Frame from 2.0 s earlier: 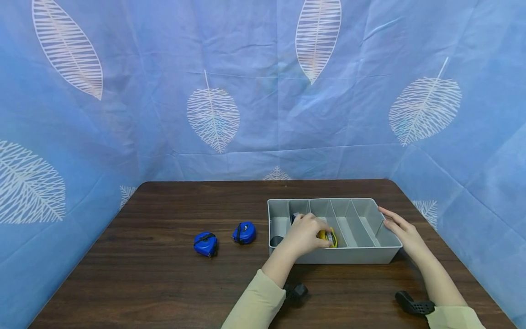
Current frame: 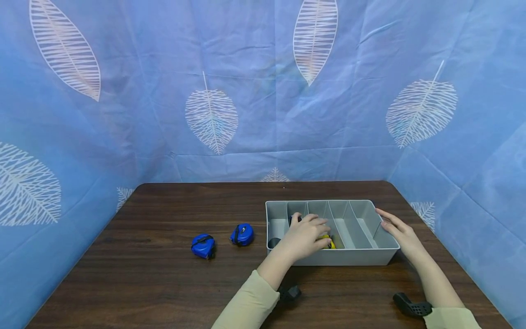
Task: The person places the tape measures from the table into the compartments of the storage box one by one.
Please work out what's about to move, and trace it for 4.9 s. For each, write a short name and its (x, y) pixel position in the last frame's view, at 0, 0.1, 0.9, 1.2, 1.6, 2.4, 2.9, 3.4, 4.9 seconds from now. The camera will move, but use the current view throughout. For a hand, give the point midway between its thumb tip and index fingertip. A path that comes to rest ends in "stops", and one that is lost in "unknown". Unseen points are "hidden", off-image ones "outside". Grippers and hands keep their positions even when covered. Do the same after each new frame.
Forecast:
left hand: (338, 236) (338, 235) (337, 232) (336, 232) (334, 231) (317, 229) (303, 228) (291, 228) (252, 232)

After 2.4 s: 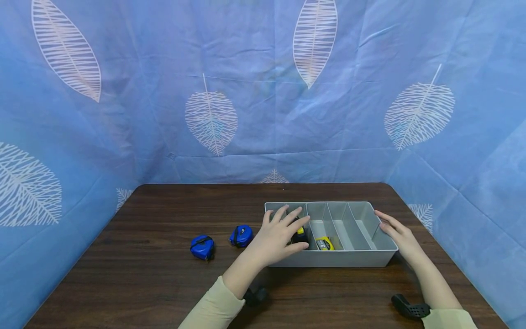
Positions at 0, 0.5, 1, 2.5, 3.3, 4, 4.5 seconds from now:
left hand: (315, 231) (302, 230) (290, 229) (251, 233) (225, 237) (219, 238) (218, 240)

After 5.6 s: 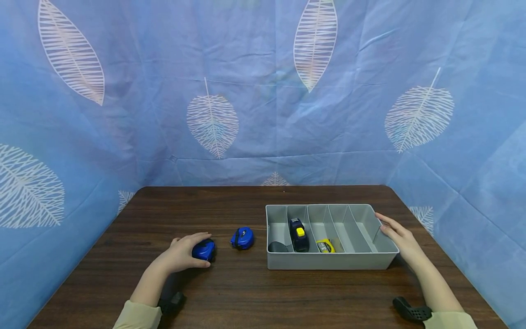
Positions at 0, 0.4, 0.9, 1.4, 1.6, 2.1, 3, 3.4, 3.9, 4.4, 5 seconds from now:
blue tape measure with black strap: (204, 249) (203, 250) (203, 251) (203, 250) (203, 250) (202, 249) (203, 245) (203, 243) (202, 240) (201, 237) (205, 234)
left hand: (217, 248) (217, 249) (217, 249) (216, 249) (216, 249) (215, 248) (216, 244) (216, 241) (216, 238) (215, 235) (218, 231)

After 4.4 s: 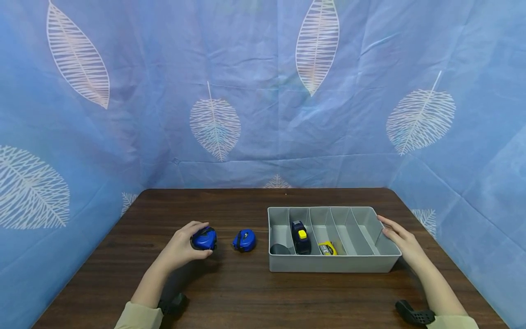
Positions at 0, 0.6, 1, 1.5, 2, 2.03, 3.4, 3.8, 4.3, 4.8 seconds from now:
blue tape measure with black strap: (204, 239) (208, 235) (209, 233) (212, 230) (216, 228) (216, 228) (232, 220) (237, 220) (242, 219) (254, 218)
left hand: (217, 237) (221, 233) (222, 231) (225, 229) (229, 226) (229, 226) (245, 218) (251, 218) (256, 217) (269, 217)

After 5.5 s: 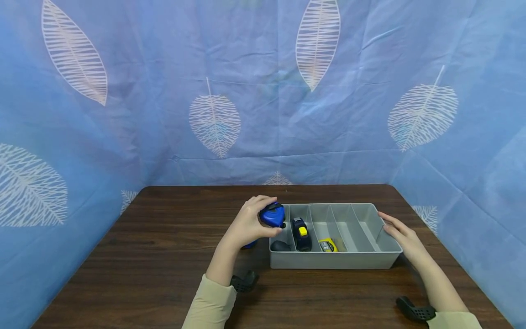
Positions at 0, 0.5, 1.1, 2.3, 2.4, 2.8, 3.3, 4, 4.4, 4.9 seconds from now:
blue tape measure with black strap: (272, 215) (282, 215) (299, 217) (322, 225) (324, 225) (330, 225) (342, 229) (350, 232) (352, 236) (354, 239)
left hand: (286, 213) (296, 213) (313, 215) (337, 223) (339, 223) (344, 223) (356, 228) (363, 232) (366, 234) (368, 237)

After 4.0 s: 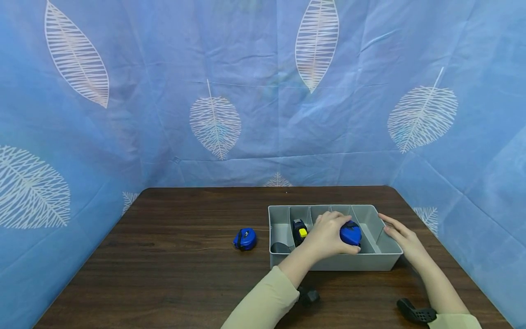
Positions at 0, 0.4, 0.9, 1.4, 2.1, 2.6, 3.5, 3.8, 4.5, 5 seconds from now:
blue tape measure with black strap: (350, 234) (353, 237) (355, 240) (353, 242) stops
left hand: (363, 234) (366, 236) (368, 239) (367, 241) (365, 245) (364, 244) (361, 242) (359, 239) (349, 238) (333, 235)

